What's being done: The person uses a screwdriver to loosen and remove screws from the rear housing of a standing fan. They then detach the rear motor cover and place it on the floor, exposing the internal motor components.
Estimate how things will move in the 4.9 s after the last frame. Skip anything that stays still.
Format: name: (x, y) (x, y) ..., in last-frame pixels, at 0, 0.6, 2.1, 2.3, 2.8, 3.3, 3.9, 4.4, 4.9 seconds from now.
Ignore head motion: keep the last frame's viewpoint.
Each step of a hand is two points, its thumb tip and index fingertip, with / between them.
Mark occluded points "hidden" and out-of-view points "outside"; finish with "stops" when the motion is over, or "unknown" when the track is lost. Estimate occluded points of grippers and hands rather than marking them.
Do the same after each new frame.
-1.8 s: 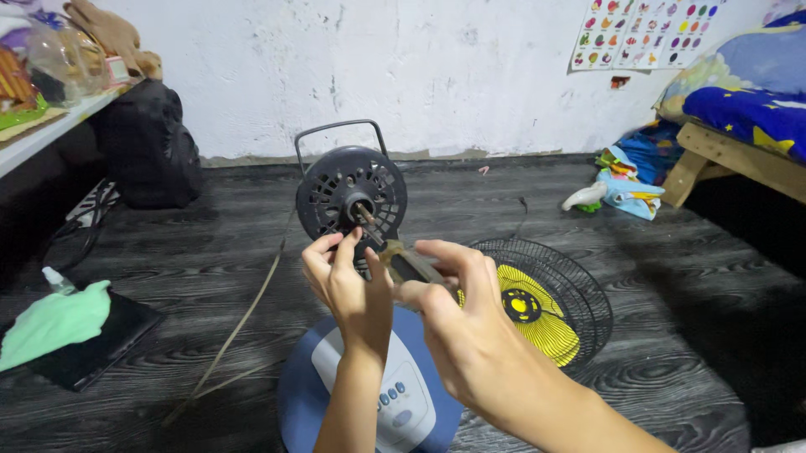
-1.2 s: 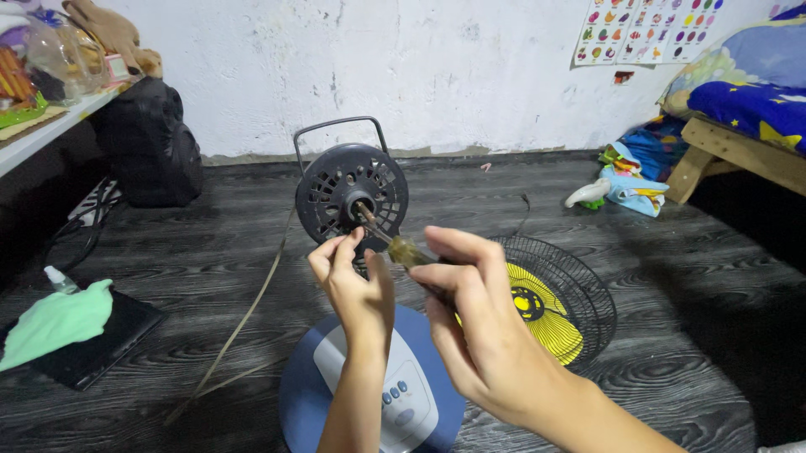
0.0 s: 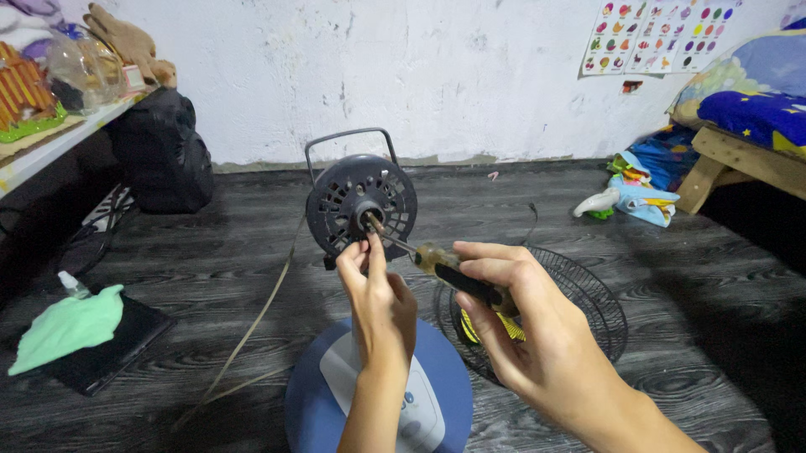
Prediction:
screwdriver with amber and black handle: (447, 269) (464, 242) (432, 251) (445, 228) (446, 231) (443, 238) (423, 236) stops
left hand: (385, 275)/(371, 230) (391, 282)/(371, 234) (390, 281)/(370, 236) (389, 281)/(368, 235) (394, 289)/(373, 237) (381, 224)/(378, 216) (370, 233)/(369, 224) stops
right hand: (461, 304)/(470, 270) (480, 275)/(494, 241) (424, 302)/(442, 261) (444, 250)/(464, 193) (453, 268)/(464, 236) (436, 273)/(465, 234) (423, 292)/(421, 251) (449, 272)/(445, 254) (430, 271)/(443, 253)

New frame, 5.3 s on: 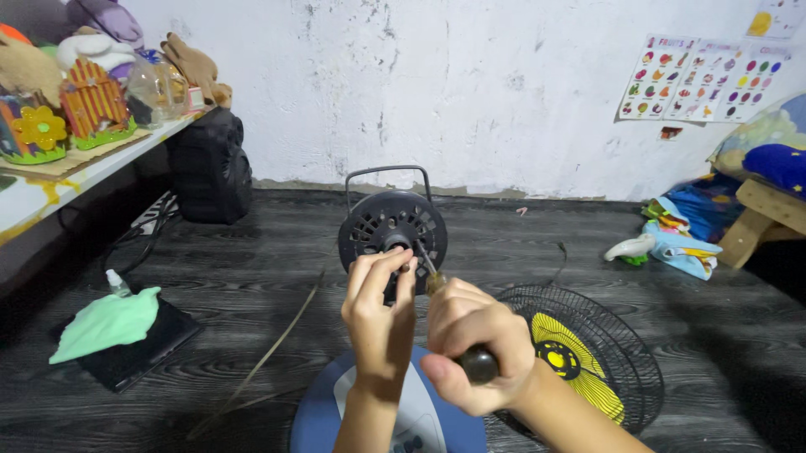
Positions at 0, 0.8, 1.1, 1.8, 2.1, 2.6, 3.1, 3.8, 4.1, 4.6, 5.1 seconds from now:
screwdriver with amber and black handle: (443, 299) (461, 300) (471, 307) (488, 298) (490, 297) (486, 299) (491, 304) (492, 305) (472, 306) (485, 308) (499, 320)
left hand: (408, 264)/(406, 253) (429, 269)/(447, 265) (436, 271)/(454, 257) (446, 275)/(463, 267) (446, 274)/(467, 260) (441, 271)/(462, 250) (448, 271)/(455, 253) (444, 275)/(434, 252) (434, 270)/(433, 250) (444, 270)/(428, 250) (415, 267)/(434, 260)
right hand: (424, 353)/(460, 342) (469, 349)/(484, 311) (468, 360)/(517, 303) (479, 361)/(496, 289) (494, 328)/(515, 290) (489, 339)/(508, 293) (497, 355)/(497, 296) (498, 339)/(496, 299) (471, 373)/(469, 321) (500, 351)/(496, 304) (516, 362)/(512, 317)

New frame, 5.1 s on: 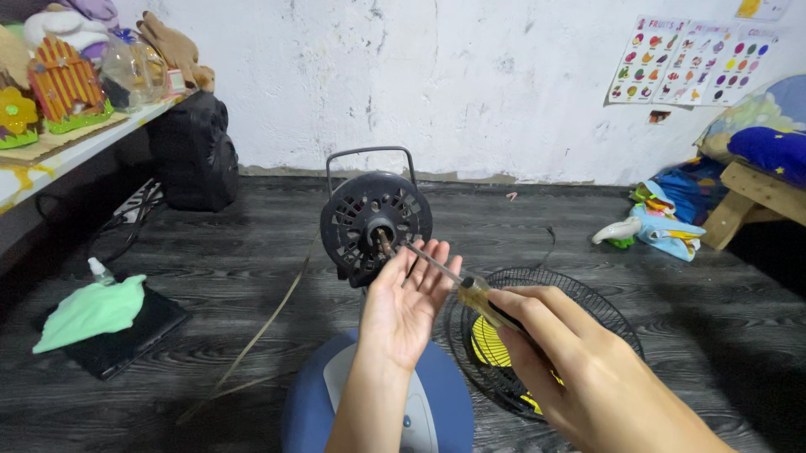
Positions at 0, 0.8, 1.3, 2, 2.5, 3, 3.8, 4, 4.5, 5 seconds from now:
screwdriver with amber and black handle: (484, 302) (403, 356) (312, 425) outside (334, 433) (427, 334) (459, 248) (457, 247) (442, 228) (429, 238)
small metal screw: (404, 243) (350, 312) hidden hidden hidden hidden hidden hidden hidden hidden
left hand: (400, 251)/(421, 244) (336, 303)/(342, 309) (275, 394)/(277, 396) outside (271, 401)/(272, 394) (322, 259)/(319, 242) (372, 224)/(372, 202) (377, 217)/(376, 199) stops
right hand: (500, 344)/(496, 299) (423, 397)/(409, 353) (326, 441)/(317, 421) outside (342, 444)/(334, 427) (434, 352)/(443, 319) (463, 265)/(485, 241) (460, 263)/(482, 239) (435, 232)/(469, 215) (421, 258)/(448, 223)

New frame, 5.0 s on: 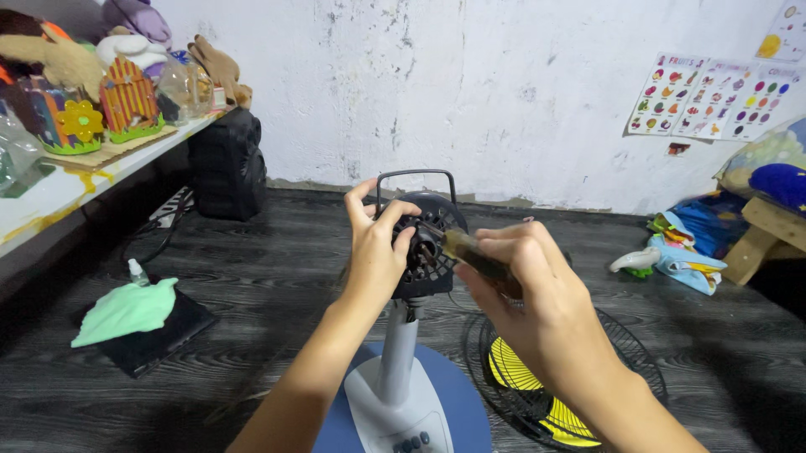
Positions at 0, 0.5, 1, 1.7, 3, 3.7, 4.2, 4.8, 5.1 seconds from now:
screwdriver with amber and black handle: (472, 255) (441, 256) (452, 271) (441, 247) (469, 252) (473, 267) stops
left hand: (412, 233)/(415, 215) (413, 232)/(418, 216) (418, 228)/(422, 224) (410, 230)/(412, 203) (411, 233)/(417, 217) (414, 235)/(407, 191) (415, 231)/(417, 218) (417, 231)/(417, 221) (416, 231)/(409, 218)
right hand: (463, 273)/(491, 243) (448, 297)/(451, 274) (426, 305)/(473, 264) (447, 281)/(457, 259) (490, 285)/(505, 255) (478, 307)/(510, 276) (483, 314)/(482, 274) (485, 316)/(485, 286) (494, 314)/(501, 282)

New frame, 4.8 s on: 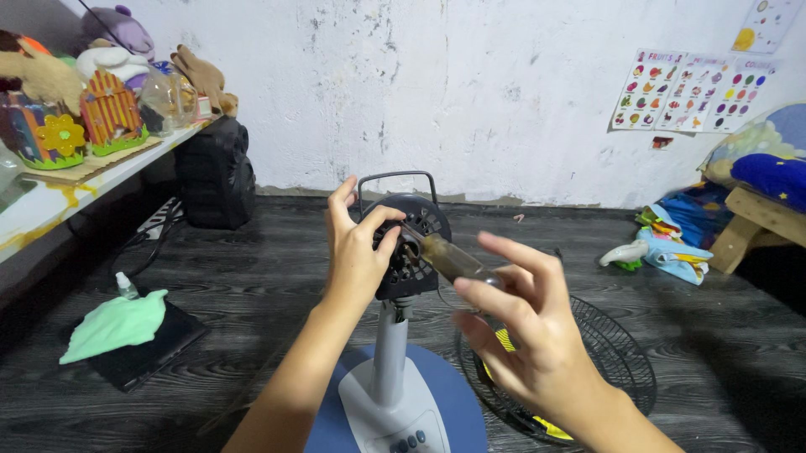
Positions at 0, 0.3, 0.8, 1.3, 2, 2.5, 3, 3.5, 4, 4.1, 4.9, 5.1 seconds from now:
screwdriver with amber and black handle: (450, 259) (448, 263) (447, 260) (448, 259) (456, 252) (456, 254) (452, 253) (451, 264) (450, 268) (451, 269) (457, 274) (459, 274)
right hand: (465, 313)/(462, 283) (474, 311)/(478, 279) (464, 323)/(460, 293) (478, 315)/(459, 283) (487, 294)/(480, 264) (481, 299)/(484, 261) (487, 303)/(475, 271) (461, 309)/(476, 269) (464, 318)/(462, 284) (457, 322)/(459, 284) (462, 316)/(470, 278) (463, 312)/(475, 274)

